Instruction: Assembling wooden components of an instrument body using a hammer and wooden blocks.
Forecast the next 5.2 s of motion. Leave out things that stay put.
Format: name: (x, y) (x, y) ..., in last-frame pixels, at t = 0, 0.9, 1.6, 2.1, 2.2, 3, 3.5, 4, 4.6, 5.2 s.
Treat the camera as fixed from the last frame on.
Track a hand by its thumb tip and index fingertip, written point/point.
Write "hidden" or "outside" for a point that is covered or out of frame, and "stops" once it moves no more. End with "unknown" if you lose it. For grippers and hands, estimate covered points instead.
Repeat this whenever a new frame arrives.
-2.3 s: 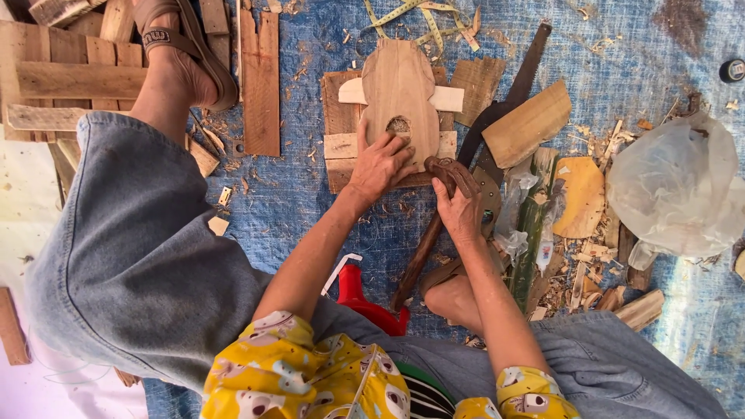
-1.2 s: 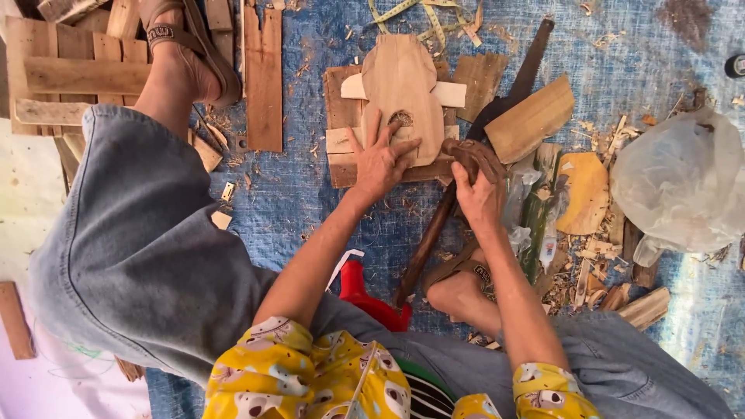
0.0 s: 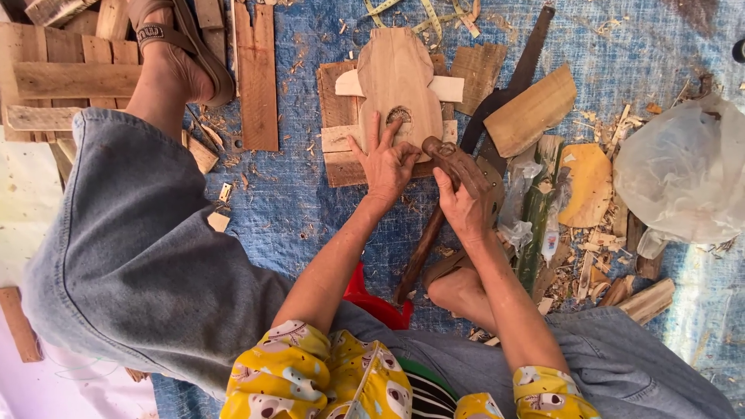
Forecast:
right hand: (435, 164)/(444, 147) (424, 166)/(429, 151) (438, 164)/(449, 148) (437, 166)/(446, 146) (423, 161)/(424, 145) (446, 157)/(461, 149) (432, 168)/(440, 155) (444, 163)/(456, 148) (437, 166)/(450, 150) (430, 163)/(442, 152)

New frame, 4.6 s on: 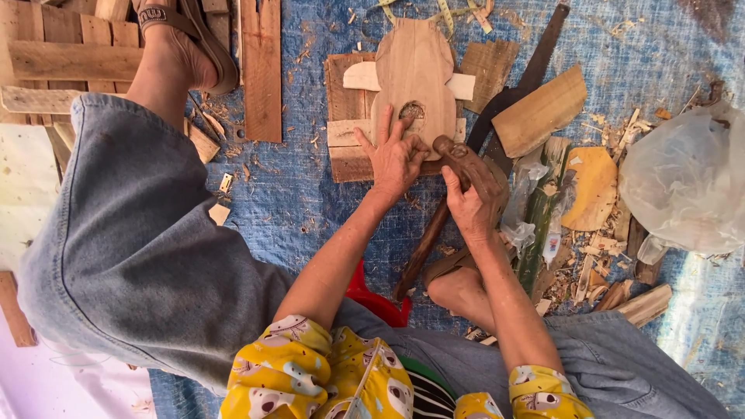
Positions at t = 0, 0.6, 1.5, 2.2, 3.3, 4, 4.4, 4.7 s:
left hand: (426, 155)/(422, 152) (422, 153)/(421, 152) (425, 166)/(421, 156) (421, 166)/(415, 136) (424, 165)/(420, 128) (426, 162)/(419, 125) (419, 165)/(426, 142) (421, 163)/(428, 146)

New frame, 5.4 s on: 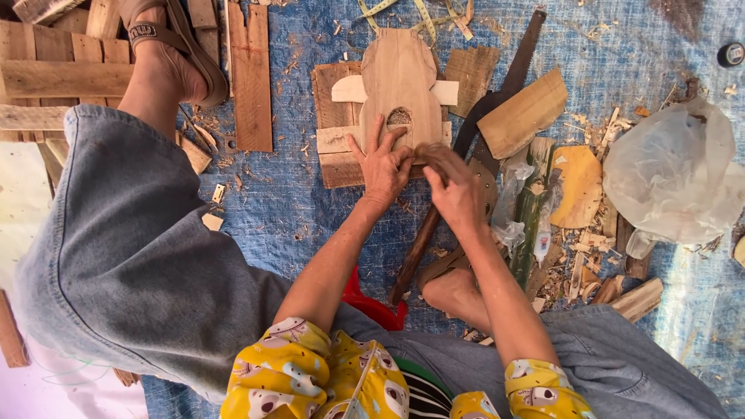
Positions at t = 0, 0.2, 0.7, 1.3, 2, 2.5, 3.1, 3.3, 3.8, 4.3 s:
guitar-shaped wooden body with sound hole: (400, 93) (400, 94) (402, 94) (401, 95) (400, 95) (401, 97) (403, 97) (401, 93) (399, 88) (381, 84)
rusty hammer with wooden handle: (448, 170) (459, 168) (462, 168) (454, 171) (469, 173) (458, 179) (468, 175) (477, 170) (470, 173) (471, 174)
left hand: (413, 159)/(414, 156) (414, 159)/(416, 156) (414, 160)/(415, 156) (414, 159)/(415, 156) (416, 160)/(415, 155) (418, 163)/(413, 158) (405, 165)/(409, 142) (402, 154)/(406, 140) (404, 158)/(409, 135) (397, 156)/(397, 140)
right hand: (420, 162)/(423, 148) (433, 166)/(439, 153) (434, 165)/(449, 157) (427, 164)/(434, 154) (447, 164)/(463, 156) (437, 171)/(449, 160) (444, 164)/(457, 153) (457, 159)/(470, 149) (449, 166)/(464, 155) (448, 167)/(464, 155)

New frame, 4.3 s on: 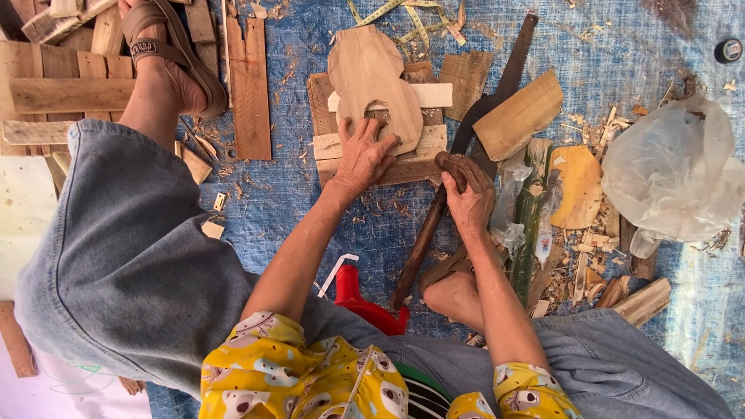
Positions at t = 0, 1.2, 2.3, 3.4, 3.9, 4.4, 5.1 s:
rusty hammer with wooden handle: (466, 176) (464, 176) (442, 166) (448, 162) (444, 164) (451, 157) (444, 159)
right hand: (443, 169)/(458, 157) (438, 168)/(452, 157) (418, 163)/(424, 146) (425, 157)/(434, 141) (421, 160)/(430, 145) (426, 156)/(436, 147) (417, 155)/(421, 146)

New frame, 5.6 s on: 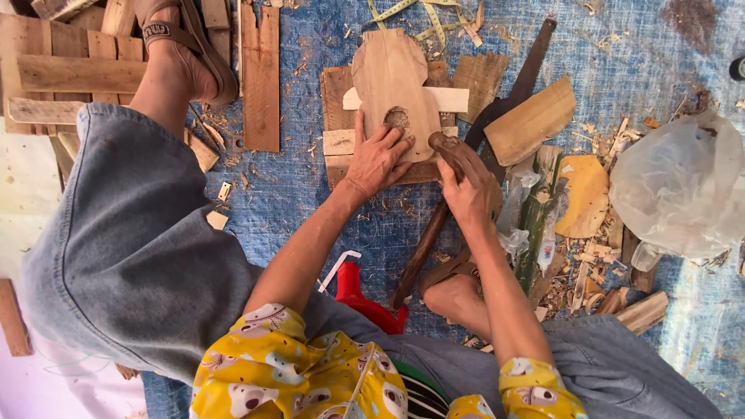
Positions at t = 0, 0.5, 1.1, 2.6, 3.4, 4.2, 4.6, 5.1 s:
guitar-shaped wooden body with sound hole: (395, 94) (396, 95) (393, 93) (397, 94) (395, 98) (392, 93) (361, 77) (369, 75)
rusty hammer with wooden handle: (462, 162) (465, 165) (458, 165) (454, 165) (477, 216) (510, 253) stops
pale rectangular wooden support block: (341, 142) (341, 142) (341, 142) (341, 142) (341, 142) (341, 142) (398, 145) (401, 146)
left hand: (407, 163)/(411, 139) (408, 163)/(410, 140) (418, 157)/(406, 143) (409, 166)/(414, 139) (404, 163)/(409, 142) (407, 157)/(408, 135) (386, 141)/(382, 116) (393, 144)/(391, 119)
right hand: (439, 157)/(444, 144) (440, 157)/(453, 145) (438, 159)/(451, 148) (434, 155)/(440, 141) (455, 218)/(471, 208) (457, 153)/(445, 150) (401, 157)/(401, 129) (430, 161)/(442, 129)

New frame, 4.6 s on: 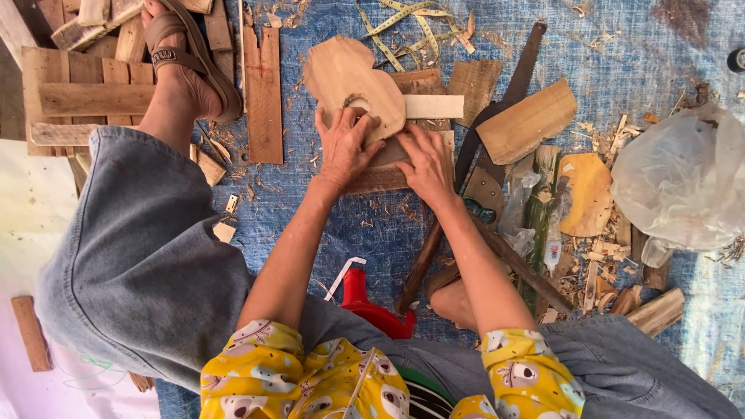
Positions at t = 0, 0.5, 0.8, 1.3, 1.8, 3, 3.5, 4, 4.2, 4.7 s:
guitar-shaped wooden body with sound hole: (354, 86) (361, 84) (394, 98) (404, 102) stops
rusty hammer with wooden handle: (502, 249) (502, 249) (502, 249) (502, 249) (502, 249) (495, 252) (459, 194) (451, 178) (449, 181) (453, 167)
pale rectangular wooden support block: (392, 150) (395, 151) (384, 149) (385, 151) (385, 151) (339, 151) stops
left hand: (380, 147)/(375, 122) (388, 150)/(384, 125) (405, 169)/(407, 149) (408, 172)/(410, 155) (409, 172)/(413, 154) (412, 164)/(417, 156) (411, 162)/(414, 153) (410, 164)/(417, 149) stops
right hand: (397, 162)/(396, 135) (425, 165)/(435, 133) (441, 170)/(435, 157) (433, 169)/(440, 158) (434, 169)/(441, 158) (455, 221)/(461, 205) (440, 192)/(449, 178) (433, 183)/(437, 161) (436, 185)/(442, 164) (441, 170)/(443, 152)

